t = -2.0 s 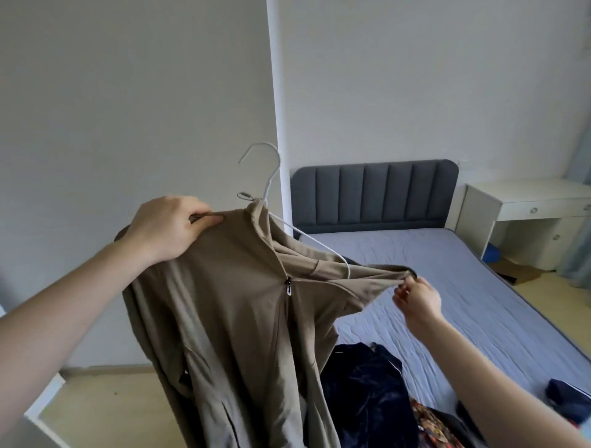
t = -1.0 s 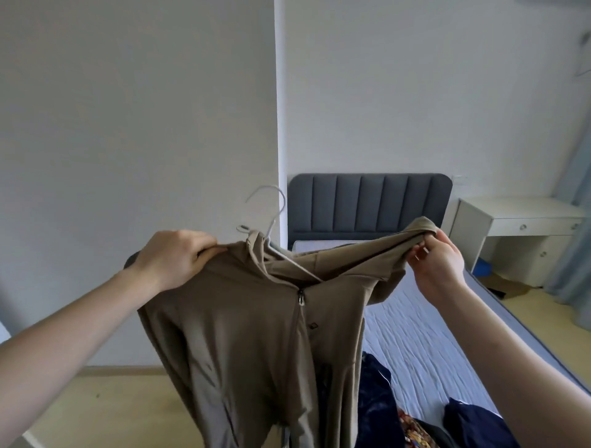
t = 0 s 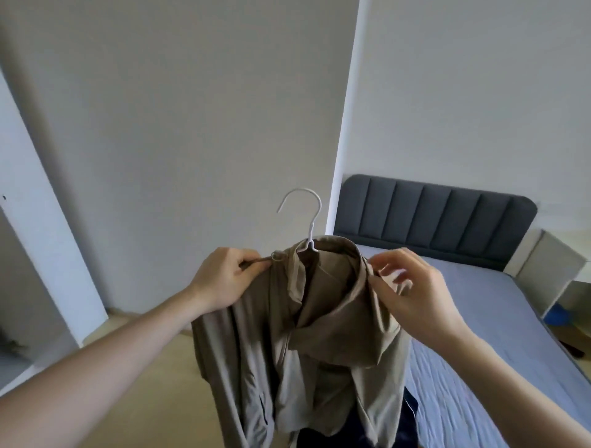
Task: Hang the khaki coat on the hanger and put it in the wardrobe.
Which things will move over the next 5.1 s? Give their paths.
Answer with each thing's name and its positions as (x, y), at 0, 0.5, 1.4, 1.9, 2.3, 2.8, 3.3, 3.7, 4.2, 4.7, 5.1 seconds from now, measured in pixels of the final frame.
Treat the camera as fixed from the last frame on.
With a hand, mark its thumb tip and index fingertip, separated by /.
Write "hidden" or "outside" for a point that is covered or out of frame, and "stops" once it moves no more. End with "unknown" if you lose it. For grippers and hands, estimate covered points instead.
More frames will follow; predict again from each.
khaki hooded coat: (305, 346) (247, 348) outside outside outside outside outside outside outside outside outside
white wire hanger: (309, 257) (231, 259) outside outside outside outside outside hidden hidden hidden hidden
left hand: (266, 260)/(253, 276) (187, 272)/(186, 285) outside outside outside outside outside outside outside outside outside
right hand: (371, 277)/(369, 264) (294, 282)/(307, 294) outside outside outside outside outside outside outside outside outside

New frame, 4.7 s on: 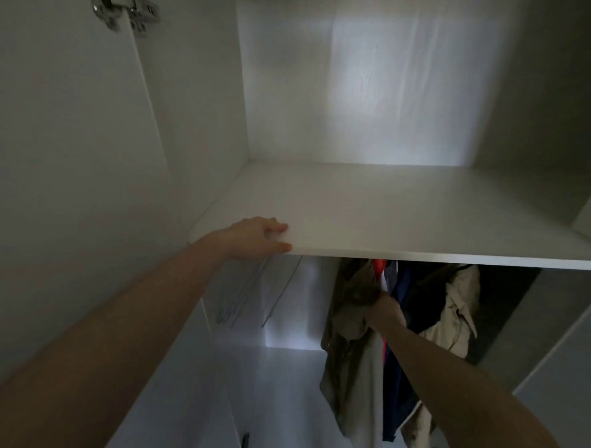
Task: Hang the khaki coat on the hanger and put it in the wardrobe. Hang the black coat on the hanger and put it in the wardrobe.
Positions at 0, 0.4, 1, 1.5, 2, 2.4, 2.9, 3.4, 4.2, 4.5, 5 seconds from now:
khaki hooded coat: (351, 346) (335, 342) (335, 342) (335, 342) (335, 342) (335, 342) (335, 342) hidden hidden hidden hidden
white wire hanger: (283, 291) (283, 291) (283, 291) (287, 284) (306, 284) (320, 317) outside hidden hidden hidden hidden
left hand: (288, 247)/(284, 224) (281, 265)/(285, 240) (275, 361)/(268, 335) (279, 314)/(266, 293) (311, 301)/(312, 302) (318, 373)/(318, 378) outside unknown
right hand: (370, 306)/(375, 303) (357, 336)/(360, 332) (360, 372)/(367, 351) (401, 398)/(405, 366) (400, 394)/(405, 373) outside/(434, 446) outside unknown

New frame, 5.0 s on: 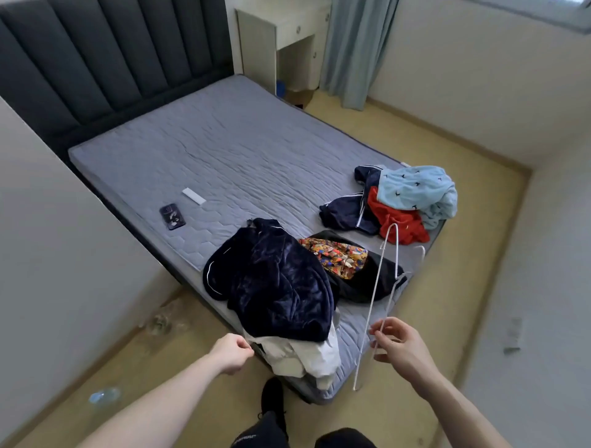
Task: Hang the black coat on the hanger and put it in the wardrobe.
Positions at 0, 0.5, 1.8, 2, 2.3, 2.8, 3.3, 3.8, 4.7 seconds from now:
black velvet coat with white piping: (272, 280) (272, 280) (269, 254) (278, 257) (277, 294) (258, 336) (223, 274) (266, 297) (200, 338)
white wire hanger: (381, 300) (366, 246) (360, 244) (359, 245) (337, 248) (304, 232) (284, 269) (334, 186) (306, 216)
left hand: (249, 353)/(250, 358) (281, 322)/(284, 324) (300, 245)/(293, 248) (294, 213)/(282, 217) (280, 195)/(271, 209) (237, 179)/(234, 201) (161, 143)/(171, 180) (130, 280)/(125, 268) (141, 268)/(149, 269)
right hand: (377, 334)/(372, 335) (372, 280)/(368, 281) (376, 276)/(373, 271) (357, 269)/(362, 263) (322, 283)/(332, 259) (284, 317)/(293, 281) (255, 312)/(276, 284) (315, 215)/(332, 213) (347, 201)/(323, 214)

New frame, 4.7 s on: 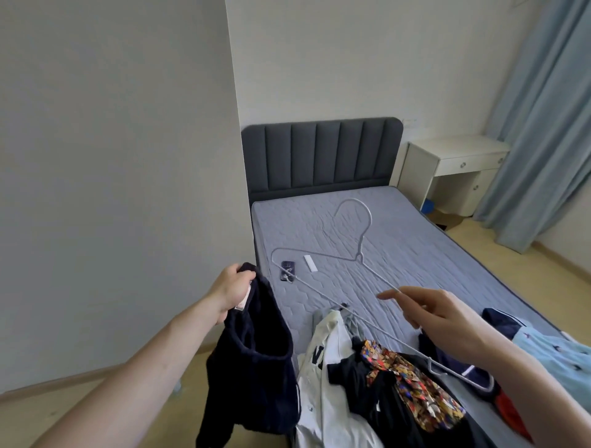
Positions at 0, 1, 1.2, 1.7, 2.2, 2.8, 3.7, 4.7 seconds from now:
black velvet coat with white piping: (254, 365) (275, 361) (280, 346) (252, 324) (263, 333) (252, 317) (291, 328) (237, 414)
white wire hanger: (360, 286) (313, 305) (328, 301) (321, 253) (329, 232) (324, 226) (281, 239) (201, 329)
left hand: (251, 276)/(255, 280) (292, 263)/(308, 272) (297, 264)/(281, 271) (283, 225)/(267, 237) (287, 210)/(275, 231) (283, 197)/(267, 215) (240, 238)/(212, 254) (143, 358)/(107, 407)
right hand: (399, 292)/(379, 296) (355, 304)/(352, 329) (371, 308)/(369, 338) (391, 339)/(378, 341) (314, 326)/(330, 323) (333, 316)/(330, 317) (322, 218)/(314, 210) (235, 305)/(242, 299)

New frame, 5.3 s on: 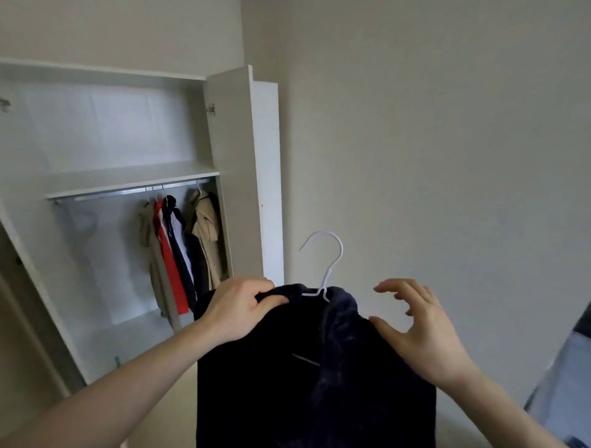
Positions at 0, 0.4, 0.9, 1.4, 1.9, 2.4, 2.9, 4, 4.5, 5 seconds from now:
black velvet coat with white piping: (314, 379) (222, 318) (176, 273) (178, 231) (155, 219) (121, 225) (115, 229) (126, 220) (131, 221) (130, 222)
white wire hanger: (321, 305) (243, 263) (190, 239) (169, 213) (137, 203) (122, 205) (109, 210) hidden hidden hidden
left hand: (285, 294)/(265, 309) (216, 253)/(206, 266) (175, 242)/(180, 230) (173, 233)/(171, 233) (162, 227)/(154, 236) (114, 232)/(115, 236) (104, 234)/(105, 239) (120, 208)/(119, 210) (131, 212)/(128, 209) (123, 217)/(125, 217)
right hand: (372, 318)/(375, 299) (269, 284)/(281, 302) (208, 254)/(203, 261) (186, 228)/(181, 233) (148, 222)/(145, 222) (140, 219)/(137, 219) (152, 229)/(152, 230) (150, 219)/(148, 216) stops

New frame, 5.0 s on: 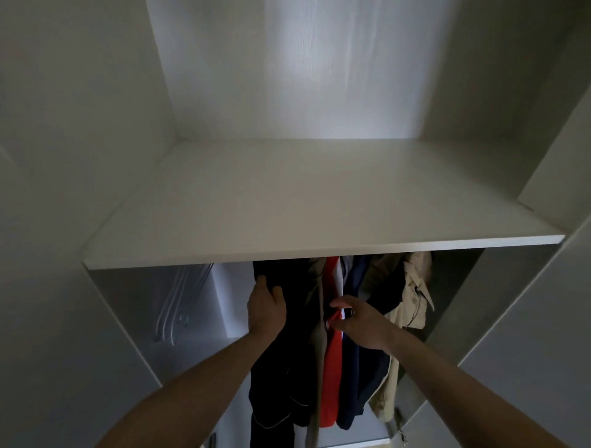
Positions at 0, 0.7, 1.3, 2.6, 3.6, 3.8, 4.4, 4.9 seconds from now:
black velvet coat with white piping: (284, 351) (270, 350) (276, 334) stops
white wire hanger: hidden hidden hidden (221, 307) (249, 406) outside outside hidden
left hand: (270, 284)/(274, 280) (276, 288)/(270, 280) (253, 302)/(248, 300) (218, 317)/(228, 312) (252, 407)/(253, 413) outside outside outside
right hand: (332, 322)/(330, 305) (322, 328)/(321, 311) (312, 338)/(311, 321) (294, 358)/(290, 338) (324, 410)/(319, 399) outside/(318, 436) outside unknown

